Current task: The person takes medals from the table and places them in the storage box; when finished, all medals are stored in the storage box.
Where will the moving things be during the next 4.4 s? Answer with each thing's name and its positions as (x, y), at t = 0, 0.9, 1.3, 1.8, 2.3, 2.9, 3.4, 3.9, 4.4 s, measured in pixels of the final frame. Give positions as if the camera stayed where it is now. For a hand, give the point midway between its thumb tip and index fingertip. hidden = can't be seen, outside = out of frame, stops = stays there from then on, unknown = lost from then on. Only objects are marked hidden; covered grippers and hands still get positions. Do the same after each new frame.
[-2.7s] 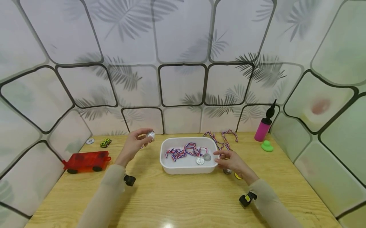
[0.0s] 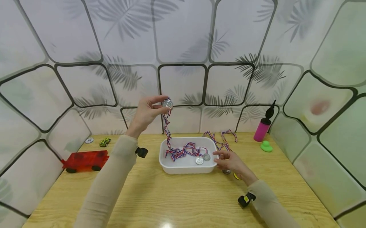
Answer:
silver medal with striped ribbon: (168, 104) (178, 133) (183, 140) (188, 148) (190, 154) (191, 159) stops
left hand: (169, 103) (179, 133) (184, 140) (189, 147) (190, 155) (192, 159) (192, 160) (193, 158) (190, 152)

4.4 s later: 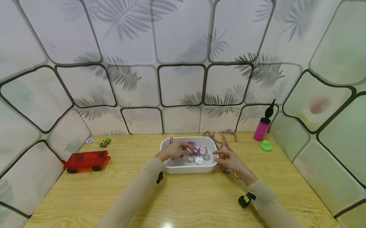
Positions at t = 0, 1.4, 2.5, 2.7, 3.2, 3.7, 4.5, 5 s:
gold medal with striped ribbon: (237, 175) (237, 175) (238, 175) (238, 175) (238, 176) (238, 175) (238, 157) (242, 146)
left hand: (190, 151) (163, 152) (161, 158) stops
right hand: (214, 156) (229, 157) (236, 173) (236, 174) (236, 176) (235, 172) (236, 155) (238, 142)

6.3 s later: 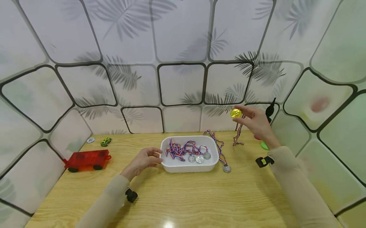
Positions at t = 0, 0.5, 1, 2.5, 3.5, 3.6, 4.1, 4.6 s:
gold medal with striped ribbon: (236, 114) (231, 98) (219, 90) (181, 120) (174, 138) (175, 140) (174, 145) (169, 154)
right hand: (234, 113) (228, 97) (216, 89) (179, 119) (171, 138) (172, 139) (172, 142) (168, 151)

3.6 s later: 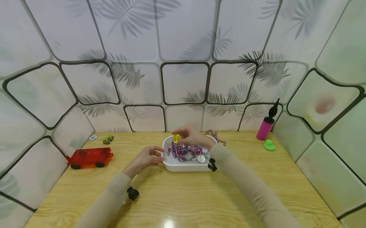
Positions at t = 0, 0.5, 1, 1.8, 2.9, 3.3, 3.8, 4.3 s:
gold medal with striped ribbon: (177, 139) (176, 144) (171, 153) (170, 158) stops
right hand: (174, 138) (174, 141) (169, 150) (170, 156) (185, 147) (199, 144) (219, 145) (227, 152)

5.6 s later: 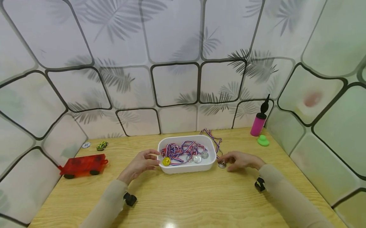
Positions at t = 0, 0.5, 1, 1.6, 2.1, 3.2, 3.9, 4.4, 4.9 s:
silver medal with striped ribbon: (222, 164) (224, 165) (225, 165) (224, 165) (225, 163) (223, 151) (225, 135) (227, 118) (225, 105)
right hand: (222, 165) (222, 167) (223, 167) (222, 166) (221, 159) (220, 150) (222, 133) (225, 117) (222, 104)

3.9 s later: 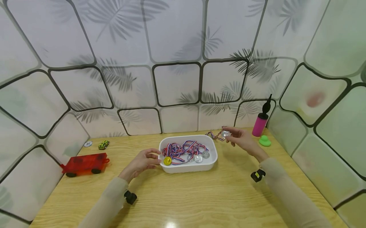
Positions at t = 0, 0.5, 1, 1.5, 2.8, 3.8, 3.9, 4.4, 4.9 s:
silver medal with striped ribbon: (226, 135) (228, 118) (227, 105) (221, 98) (187, 126) (179, 137) (180, 139) (180, 149) (179, 156)
right hand: (224, 133) (227, 117) (224, 104) (218, 96) (184, 126) (176, 137) (176, 139) (176, 148) (176, 156)

